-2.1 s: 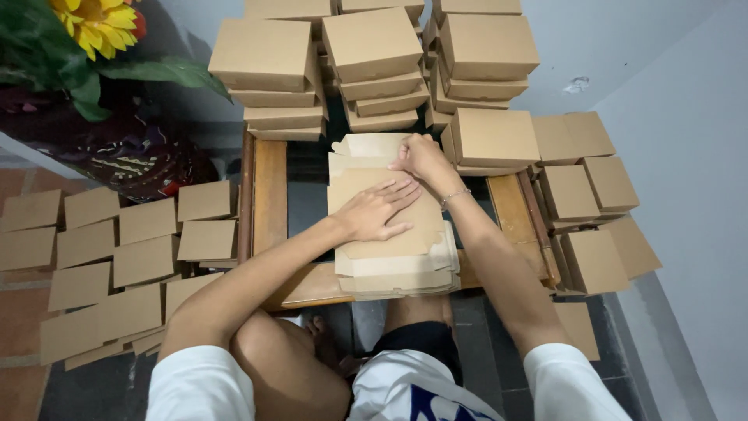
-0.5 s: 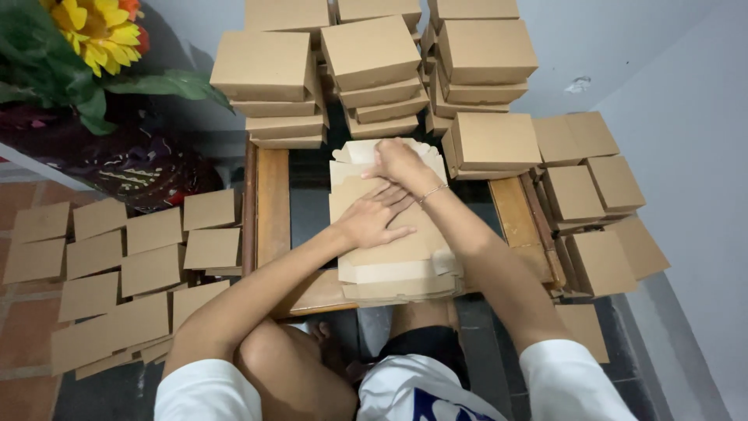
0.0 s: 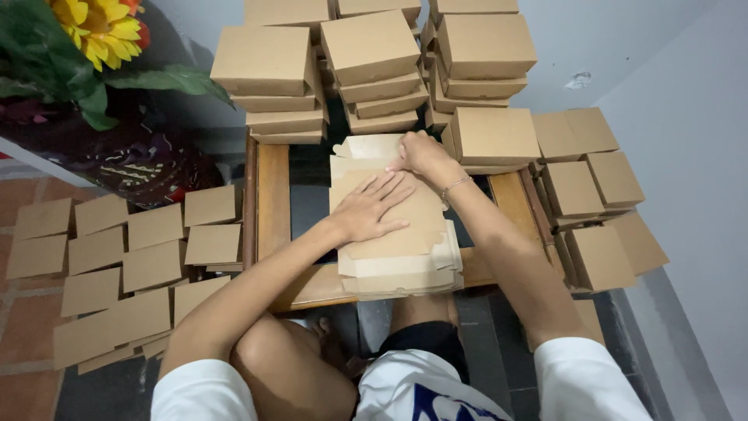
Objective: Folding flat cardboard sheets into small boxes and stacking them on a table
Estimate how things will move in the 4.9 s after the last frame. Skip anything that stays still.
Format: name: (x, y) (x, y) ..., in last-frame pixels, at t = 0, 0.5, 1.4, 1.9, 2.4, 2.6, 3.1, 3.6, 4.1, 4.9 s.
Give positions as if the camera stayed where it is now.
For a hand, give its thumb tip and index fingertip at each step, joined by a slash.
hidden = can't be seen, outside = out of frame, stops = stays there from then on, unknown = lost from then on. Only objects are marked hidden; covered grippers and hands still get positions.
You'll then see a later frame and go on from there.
flat die-cut cardboard box sheet: (390, 212) (390, 211) (391, 212) (391, 211) (391, 210) (393, 207) (427, 169) (436, 172) (397, 210) (395, 219)
left hand: (410, 225)/(414, 188) (396, 221)/(384, 174) (389, 216)/(378, 170) (387, 217)/(378, 169) (385, 219)/(379, 166) (387, 209)/(377, 165) (386, 150)/(384, 144) (384, 154)/(394, 138) (322, 133)/(378, 142) (410, 225)/(410, 191)
right hand: (389, 170)/(405, 162) (402, 166)/(414, 150) (414, 175)/(423, 153) (417, 165)/(421, 167) (417, 161)/(420, 168) (428, 174)/(426, 180) (475, 200)/(478, 176) (425, 201)/(425, 173) (420, 192)/(429, 183) (400, 169)/(397, 141)

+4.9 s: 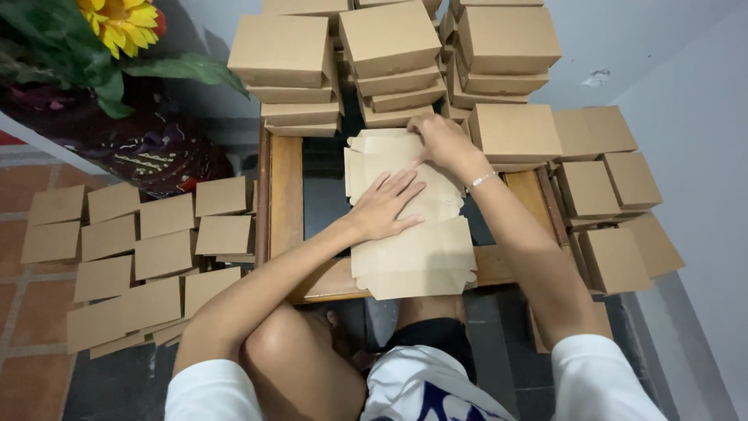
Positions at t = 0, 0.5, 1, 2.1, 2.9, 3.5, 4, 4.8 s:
left hand: (424, 221)/(425, 186) (399, 177)/(404, 147) (401, 173)/(393, 139) (401, 183)/(393, 157) (415, 207)/(412, 170) (415, 209)/(412, 171) (417, 221)/(414, 183) (423, 219)/(416, 194)
right hand: (415, 163)/(412, 135) (417, 163)/(405, 133) (414, 164)/(404, 136) (425, 168)/(426, 158) (425, 163)/(407, 156) (406, 156)/(388, 163) (394, 164)/(378, 164) (388, 163)/(391, 166)

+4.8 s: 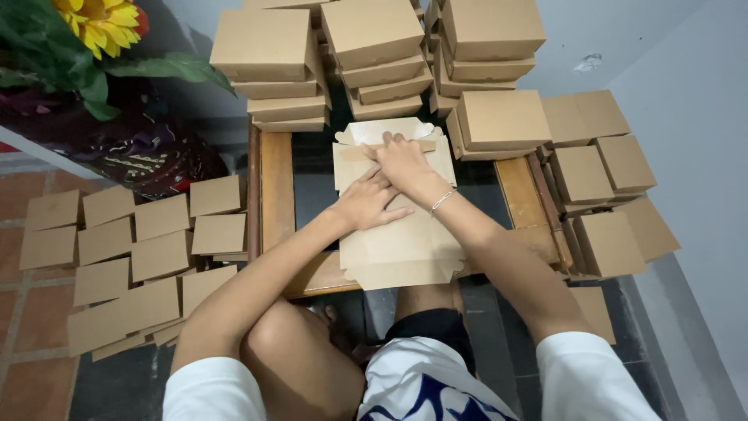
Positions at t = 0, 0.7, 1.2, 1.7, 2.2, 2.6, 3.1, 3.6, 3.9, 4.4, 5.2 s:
left hand: (414, 214)/(407, 189) (413, 212)/(410, 167) (426, 186)/(405, 147) (440, 181)/(428, 142) (429, 179)/(419, 144) (412, 179)/(401, 144) (394, 176)/(384, 144) (380, 178)/(368, 145) (373, 177)/(361, 146) (380, 168)/(353, 133) (351, 131)/(353, 139)
right hand: (378, 158)/(382, 161) (423, 160)/(409, 152) (427, 166)/(430, 151) (429, 166)/(430, 145) (426, 169)/(430, 145) (428, 165)/(429, 145) (429, 166)/(429, 146) (427, 166)/(429, 146) (427, 166)/(429, 146) (431, 165)/(430, 140) (428, 162)/(438, 139)

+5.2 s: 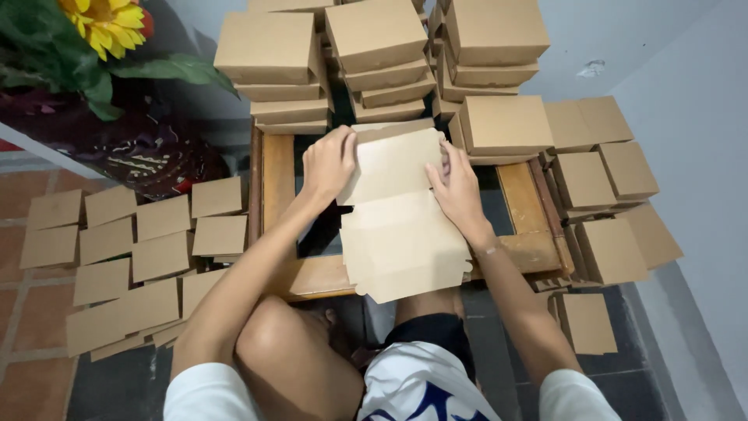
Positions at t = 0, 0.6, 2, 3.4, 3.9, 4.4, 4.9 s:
flat die-cut cardboard box sheet: (400, 208) (437, 179) (437, 234) (442, 219) stops
left hand: (353, 135)/(355, 143) (362, 138)/(353, 136) (370, 228)/(363, 229) (372, 219)/(358, 212) (362, 255)/(364, 246) (367, 254)/(369, 242) (364, 225)/(369, 224)
right hand: (430, 166)/(441, 144) (498, 179)/(515, 158) (526, 208)/(562, 182) (377, 269)/(373, 243) (372, 266)/(371, 252) (376, 241)/(376, 241) (377, 239)/(373, 219)

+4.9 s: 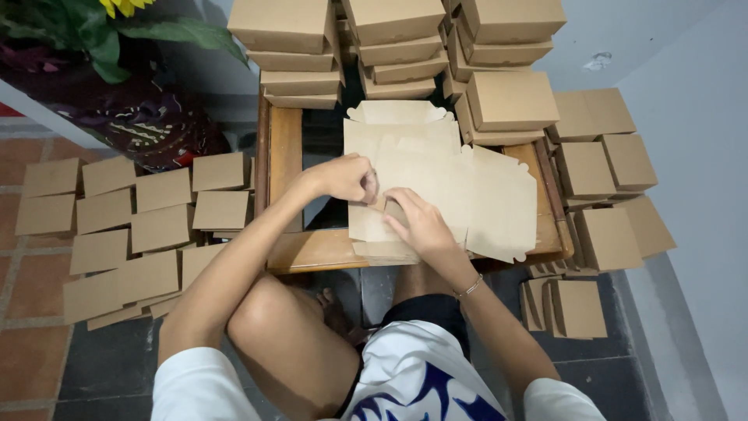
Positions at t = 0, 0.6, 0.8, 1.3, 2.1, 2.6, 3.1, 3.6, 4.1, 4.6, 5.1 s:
flat die-cut cardboard box sheet: (453, 196) (457, 198) (459, 198) (460, 199) (459, 198) (459, 197) (461, 198) (460, 198) (460, 201) (442, 181) (427, 184)
left hand: (373, 203)/(378, 203) (378, 199)/(377, 195) (379, 197)/(377, 194) (381, 196)/(378, 190) (375, 190)/(378, 187) (376, 190)/(376, 189) (379, 189)/(376, 187) (397, 176)/(383, 170) (391, 181)/(390, 177) (375, 171)/(381, 146) (344, 178)/(344, 136)
right hand: (387, 218)/(383, 198) (391, 226)/(381, 205) (392, 228)/(382, 206) (393, 229)/(385, 207) (382, 227)/(373, 201) (381, 227)/(372, 201) (392, 232)/(385, 208) (393, 234)/(386, 208) (394, 235)/(392, 197) (410, 237)/(410, 203) (399, 233)/(396, 213)

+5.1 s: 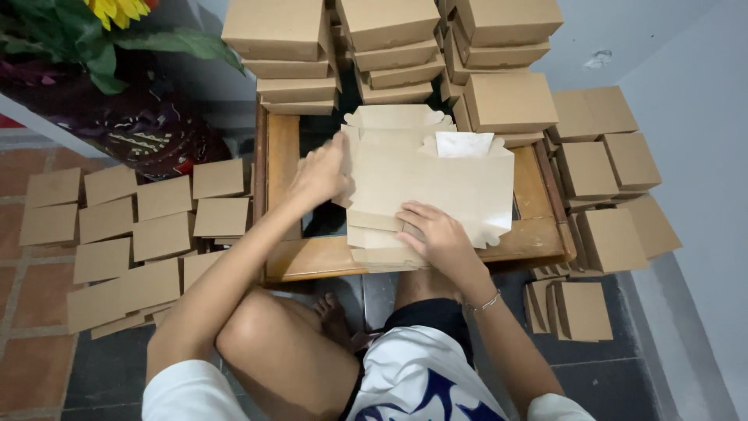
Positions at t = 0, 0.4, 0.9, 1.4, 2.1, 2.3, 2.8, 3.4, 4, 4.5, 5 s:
left hand: (344, 182)/(343, 140) (373, 237)/(376, 202) (373, 217)/(373, 216) (371, 208)/(375, 208) (373, 208)/(368, 194) (372, 207)/(367, 192) (371, 201)/(365, 189) (365, 196)/(360, 187) (373, 207)/(361, 189) (389, 213)/(376, 186) (407, 220)/(393, 186)
right hand: (399, 236)/(396, 217) (397, 233)/(395, 222) (407, 212)/(407, 220) (408, 213)/(414, 212) (397, 219)/(410, 201) (390, 216)/(403, 199) (368, 212)/(382, 188) (353, 213)/(366, 183) (394, 221)/(415, 197) (413, 218)/(430, 197) (415, 206)/(432, 197)

